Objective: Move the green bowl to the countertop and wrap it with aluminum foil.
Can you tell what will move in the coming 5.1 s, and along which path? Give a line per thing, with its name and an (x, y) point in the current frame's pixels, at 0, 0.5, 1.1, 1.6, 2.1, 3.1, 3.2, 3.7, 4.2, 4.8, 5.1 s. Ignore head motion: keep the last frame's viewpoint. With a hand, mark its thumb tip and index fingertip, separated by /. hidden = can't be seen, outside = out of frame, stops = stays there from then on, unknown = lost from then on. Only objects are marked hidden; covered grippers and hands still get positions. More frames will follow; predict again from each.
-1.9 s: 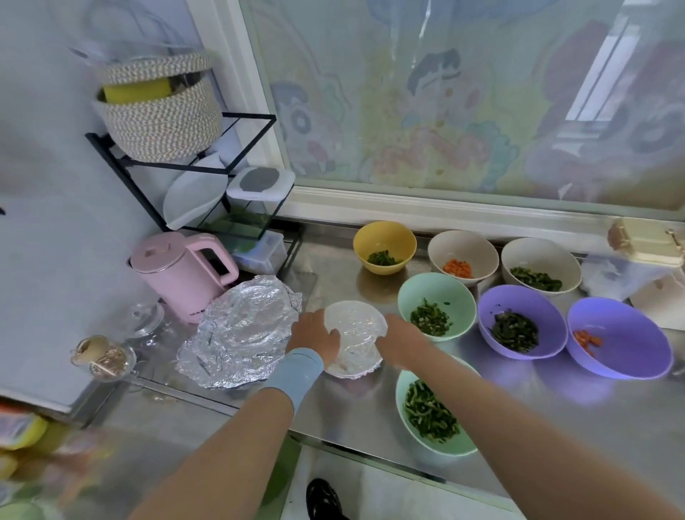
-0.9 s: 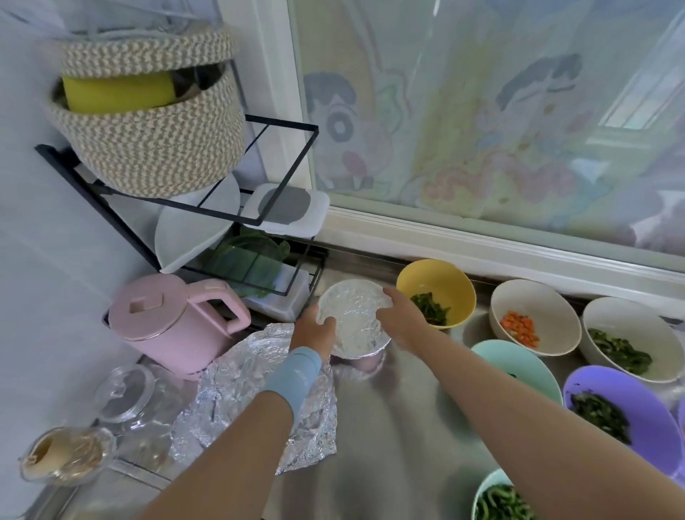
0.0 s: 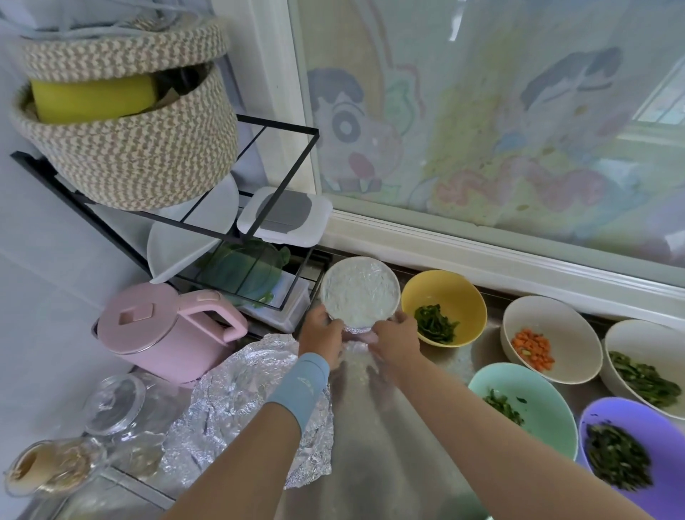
green bowl of sliced greens: outside outside outside outside (399, 469) (377, 512) stops
aluminum foil sheet: (246, 399) (246, 399) (246, 399) (246, 399) (246, 399) (258, 405) (253, 404) (244, 407) (335, 413) (389, 461) (386, 462)
left hand: (339, 327)/(343, 314) (339, 312)/(335, 310) (414, 455)/(416, 435) (419, 502)/(414, 492) (364, 420)/(360, 435) (235, 455)/(239, 406) (227, 448)/(226, 404) (196, 439)/(199, 422) (273, 404)/(276, 425) (329, 439)/(324, 464) (323, 442)/(328, 409)
right hand: (375, 331)/(392, 314) (374, 329)/(379, 310) (477, 516)/(434, 508) (453, 481)/(423, 471) (418, 423)/(401, 397) (290, 451)/(264, 408) (281, 456)/(259, 416) (253, 437)/(263, 387) (381, 385)/(379, 405) (453, 433)/(448, 444) (447, 427)/(444, 440)

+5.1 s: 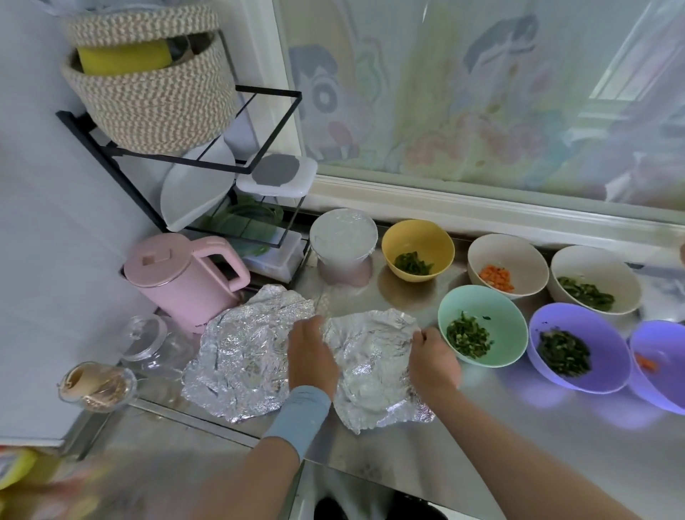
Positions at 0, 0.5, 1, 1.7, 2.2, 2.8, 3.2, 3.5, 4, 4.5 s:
aluminum foil sheet: (375, 368) (390, 370) (389, 378) (377, 381) (369, 333) (370, 336) (377, 375) (378, 391) (387, 383) (392, 384)
left hand: (321, 350)/(323, 324) (378, 359)/(366, 319) (383, 359)/(366, 319) (338, 336)/(328, 332) (341, 284)/(338, 294) (333, 287)/(333, 286) (343, 322)/(340, 318) (346, 332)/(358, 322) (383, 372)/(372, 333) (387, 376)/(372, 337)
right hand: (422, 331)/(421, 344) (407, 314)/(404, 316) (410, 330)/(404, 317) (407, 333)/(420, 332) (373, 282)/(373, 275) (378, 270)/(399, 228) (402, 314)/(418, 336) (410, 332)/(408, 336) (406, 386)/(425, 389) (415, 398)/(421, 398)

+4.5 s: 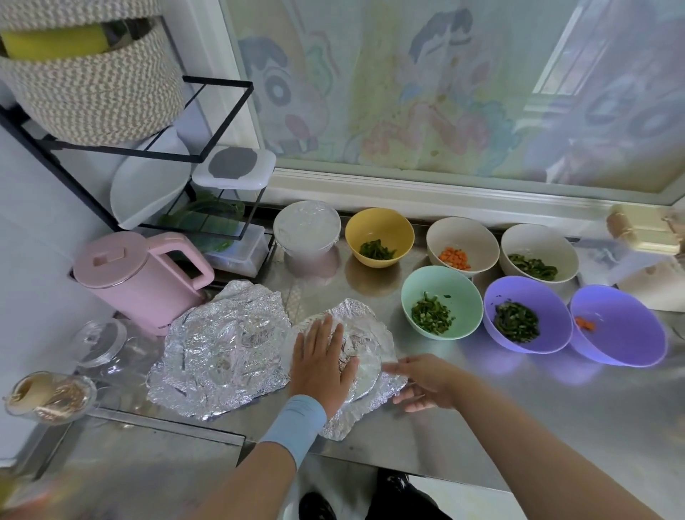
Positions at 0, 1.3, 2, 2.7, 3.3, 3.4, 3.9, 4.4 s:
aluminum foil sheet: (360, 362) (349, 371) (346, 374) (347, 366) (343, 363) (342, 363) (343, 363) (344, 357)
left hand: (354, 356)/(339, 321) (350, 360)/(332, 324) (336, 338)/(333, 315) (335, 335)/(323, 305) (324, 345)/(323, 320) (328, 351)/(316, 322) (331, 347)/(324, 322) (355, 407)/(338, 332)
right hand: (382, 374)/(389, 375) (351, 339)/(352, 308) (348, 330)/(343, 310) (359, 324)/(357, 305) (357, 337)/(357, 311) (352, 346)/(356, 316) (357, 349)/(365, 317) (358, 355)/(370, 318)

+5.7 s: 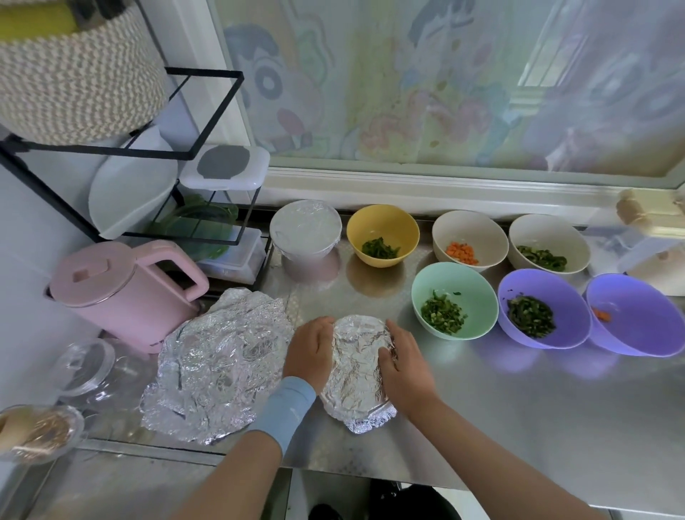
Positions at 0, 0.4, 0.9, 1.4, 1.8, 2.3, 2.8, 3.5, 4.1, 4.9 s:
aluminum foil sheet: (358, 371) (364, 378) (357, 372) (365, 365) (364, 363) (364, 365) (361, 367) (364, 370) (368, 376) (374, 379)
left hand: (326, 323)/(335, 317) (362, 318)/(366, 313) (317, 342)/(325, 324) (366, 378)/(355, 347) (378, 416)/(359, 358) (343, 368)/(324, 332) (322, 327)/(322, 311) (344, 318)/(347, 318) (348, 320)/(353, 320) (352, 322)/(355, 324)
right hand: (384, 348)/(388, 321) (382, 326)/(370, 318) (389, 338)/(387, 322) (385, 356)/(398, 325) (370, 408)/(390, 339) (385, 361)/(401, 327) (386, 328)/(384, 309) (361, 317)/(359, 316) (367, 317)/(363, 322) (367, 321)/(364, 319)

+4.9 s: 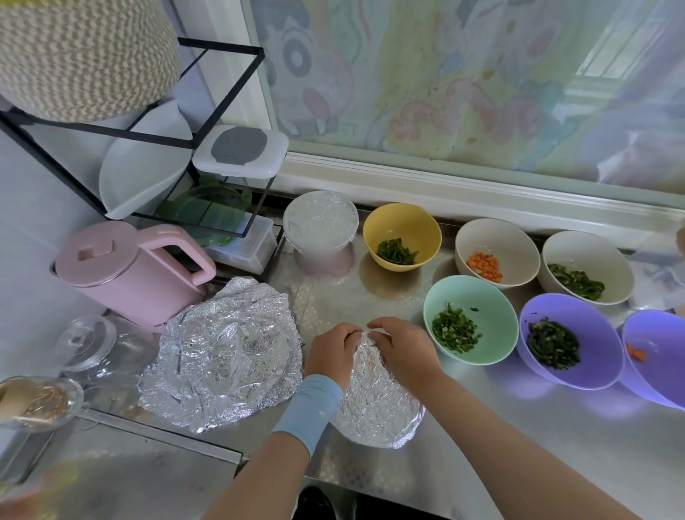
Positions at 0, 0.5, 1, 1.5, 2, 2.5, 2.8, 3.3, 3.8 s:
aluminum foil sheet: (372, 393) (377, 397) (376, 398) (378, 395) (386, 395) (382, 397) stops
left hand: (356, 330)/(359, 331) (343, 349)/(355, 334) (348, 345)/(354, 337) (357, 335)/(362, 331) (364, 332)/(367, 332) (362, 331)/(366, 331) (350, 342)/(355, 337) (354, 341)/(361, 338) (356, 337)/(364, 330)
right hand: (373, 331)/(369, 328) (375, 341)/(370, 333) (378, 341)/(372, 331) (381, 336)/(377, 332) (378, 333)/(373, 331) (385, 335)/(381, 336) (380, 337)/(377, 328) (379, 340)/(375, 334) (381, 339)/(378, 333)

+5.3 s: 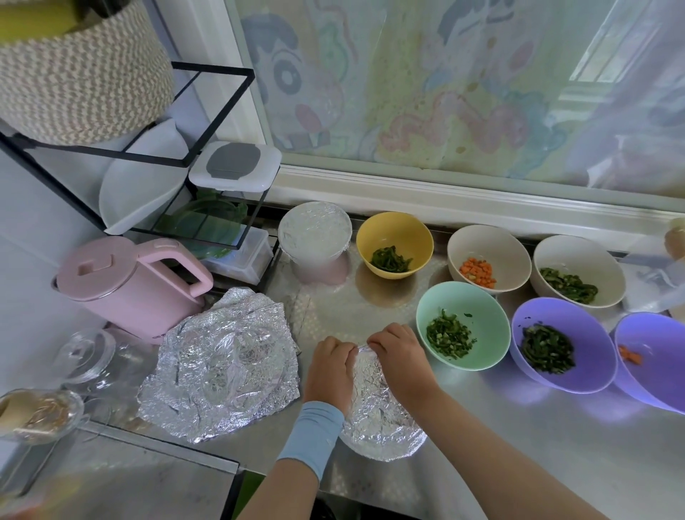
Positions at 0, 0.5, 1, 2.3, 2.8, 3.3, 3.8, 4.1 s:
left hand: (351, 348)/(352, 347) (356, 349)/(362, 341) (362, 343)/(369, 335) (366, 349)/(370, 341) (372, 357)/(377, 351) (369, 362)/(378, 350) (353, 349)/(358, 348) (359, 354)/(370, 340)
right hand: (374, 347)/(371, 345) (377, 351)/(373, 345) (381, 343)/(376, 338) (389, 363)/(381, 349) (406, 376)/(392, 358) (393, 358)/(388, 354) (372, 347)/(367, 347) (382, 345)/(379, 348)

